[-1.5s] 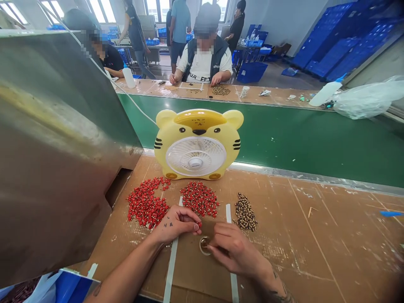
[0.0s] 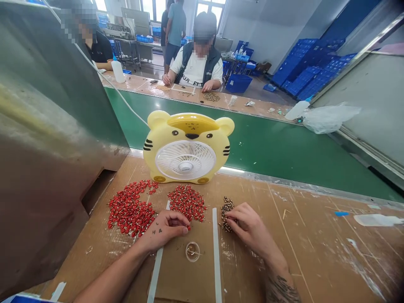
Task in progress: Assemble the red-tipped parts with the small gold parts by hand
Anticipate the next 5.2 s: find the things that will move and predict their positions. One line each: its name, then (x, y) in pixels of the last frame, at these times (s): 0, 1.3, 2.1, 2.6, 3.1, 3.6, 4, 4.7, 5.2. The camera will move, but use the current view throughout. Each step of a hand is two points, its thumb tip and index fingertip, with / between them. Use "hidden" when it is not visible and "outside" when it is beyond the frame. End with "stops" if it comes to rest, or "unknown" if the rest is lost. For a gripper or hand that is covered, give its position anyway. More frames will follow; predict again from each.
small gold part: (225, 216) (199, 224) (194, 227) (191, 226) hidden hidden hidden hidden hidden
left hand: (190, 231)/(189, 227) (191, 229)/(193, 227) (191, 229)/(194, 228) (189, 228)/(191, 229) (174, 204)/(179, 203) (151, 207)/(156, 209) (161, 213)/(161, 218) (186, 228)/(186, 222) (188, 231)/(189, 226)
right hand: (228, 219)/(224, 219) (200, 226)/(201, 225) (195, 229)/(192, 229) (193, 226)/(190, 230) (201, 226)/(198, 225) (197, 252)/(197, 254) (197, 249)/(195, 249) (193, 249)/(195, 253) (194, 249)/(197, 254)

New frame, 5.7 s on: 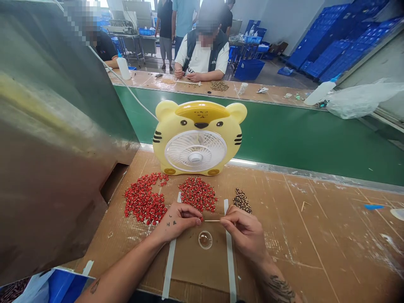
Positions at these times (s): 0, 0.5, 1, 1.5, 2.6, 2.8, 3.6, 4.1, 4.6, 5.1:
wooden toothpick: (213, 221) (212, 220) (206, 238) stops
small red-tipped part: (202, 220) (201, 220) (201, 218) (201, 216) (198, 212) (198, 212) (199, 213) (209, 207) hidden hidden
small gold part: hidden hidden hidden hidden (221, 198) (209, 208) (200, 213) (209, 207) hidden hidden
left hand: (203, 222)/(203, 219) (202, 222)/(202, 220) (202, 221)/(202, 218) (201, 219)/(201, 217) (200, 215)/(198, 212) (200, 215)/(198, 211) (199, 216)/(198, 214) (194, 202)/(196, 202) (169, 192)/(173, 193) (171, 213)/(173, 219)
right hand: (223, 219)/(223, 227) (222, 217)/(225, 228) (239, 202)/(235, 199) (235, 199)/(233, 202) (222, 201)/(217, 202) (210, 209)/(208, 206) (201, 214)/(198, 215) (209, 208)/(205, 201) (214, 231)/(210, 228) (211, 237)/(210, 242)

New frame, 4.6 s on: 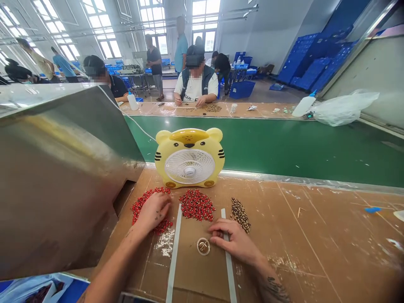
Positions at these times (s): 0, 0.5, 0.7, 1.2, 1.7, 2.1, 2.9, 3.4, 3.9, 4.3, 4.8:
wooden toothpick: (205, 245) (205, 247) (204, 246) (205, 245) (205, 246) (207, 225) (207, 225) (204, 245) (204, 246) (206, 225) (206, 225)
left hand: (170, 204)/(175, 204) (173, 223)/(175, 229) (174, 222)/(175, 229) (198, 228)/(199, 229) (200, 227)/(201, 224) stops
right hand: (210, 237)/(207, 235) (209, 243)/(208, 248) (206, 245)/(206, 251) (209, 242)/(212, 249) (211, 242)/(213, 249) (216, 224)/(216, 231) (217, 223)/(222, 235) (204, 241)/(205, 249) (207, 242)/(209, 251) (216, 225)/(212, 228) (215, 225)/(217, 232)

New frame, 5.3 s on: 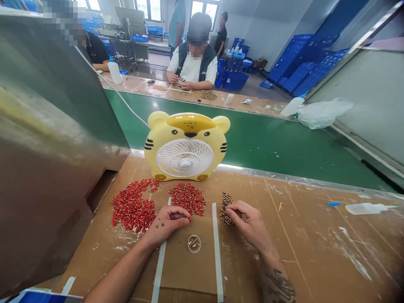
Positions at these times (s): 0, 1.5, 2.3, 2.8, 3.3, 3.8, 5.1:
small gold part: (226, 209) (195, 216) (192, 218) (192, 217) (192, 217) (191, 219) hidden
left hand: (191, 221)/(190, 218) (190, 219)/(190, 216) (189, 219)/(193, 218) (187, 218)/(193, 218) (187, 219)/(192, 218) (188, 220)/(189, 219) (156, 205)/(158, 211)
right hand: (226, 210)/(224, 215) (196, 216)/(196, 216) (193, 219)/(192, 221) (193, 218)/(192, 220) (193, 219)/(191, 220) (191, 218)/(190, 221) (199, 237)/(197, 235)

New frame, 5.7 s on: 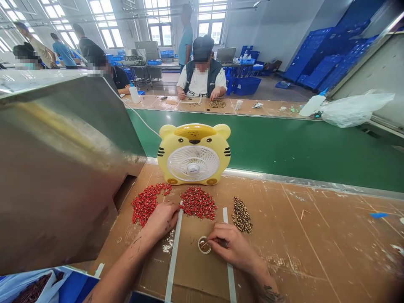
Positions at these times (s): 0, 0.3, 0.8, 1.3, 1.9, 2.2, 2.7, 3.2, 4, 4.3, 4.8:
wooden toothpick: (206, 243) (206, 243) (206, 244) (210, 229) (207, 226) (207, 243) stops
small red-tipped part: hidden (182, 211) (195, 223) stops
small gold part: hidden hidden hidden hidden hidden hidden hidden hidden (231, 216) (229, 213) (201, 225)
left hand: (175, 212)/(180, 216) (182, 213)/(185, 210) (196, 226)/(196, 222) (199, 227)/(199, 224) (200, 228)/(200, 225) (199, 229)/(199, 225) (198, 227)/(198, 224) stops
right hand: (208, 240)/(209, 247) (207, 239)/(206, 244) (208, 241)/(210, 249) (218, 229)/(219, 235) (217, 225)/(218, 234) (212, 238)/(219, 245) (234, 213)/(230, 216) (236, 214)/(233, 219) (232, 214)/(230, 218) (230, 215)/(226, 215) (203, 227)/(203, 227)

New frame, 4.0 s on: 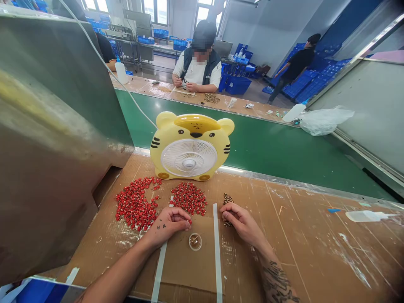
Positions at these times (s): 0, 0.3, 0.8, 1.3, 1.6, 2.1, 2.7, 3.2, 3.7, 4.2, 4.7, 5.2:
small red-tipped part: (190, 222) (190, 223) (191, 222) (192, 223) (192, 222) (191, 225) (207, 205) (209, 208) hidden hidden hidden hidden
small gold part: (223, 212) (222, 210) (194, 223) (194, 222) (194, 222) (193, 225) (208, 205) (210, 209) hidden hidden hidden hidden
left hand: (192, 225)/(190, 221) (192, 224)/(191, 221) (191, 223)/(194, 222) (189, 223)/(196, 224) (190, 223)/(194, 222) (190, 225)/(193, 226) (170, 202)/(175, 201) (170, 202)/(173, 205) (170, 201)/(174, 203) (190, 214)/(190, 210) (191, 215)/(192, 212) (192, 218)/(192, 214)
right hand: (224, 211)/(221, 214) (223, 212)/(218, 212) (196, 224)/(196, 225) (194, 224)/(195, 226) (195, 224)/(194, 225) (194, 226)/(190, 229) (209, 207)/(206, 209) (213, 212)/(209, 212) (201, 234)/(200, 238) (196, 242)/(195, 246) (199, 238)/(200, 246) (200, 238)/(202, 246)

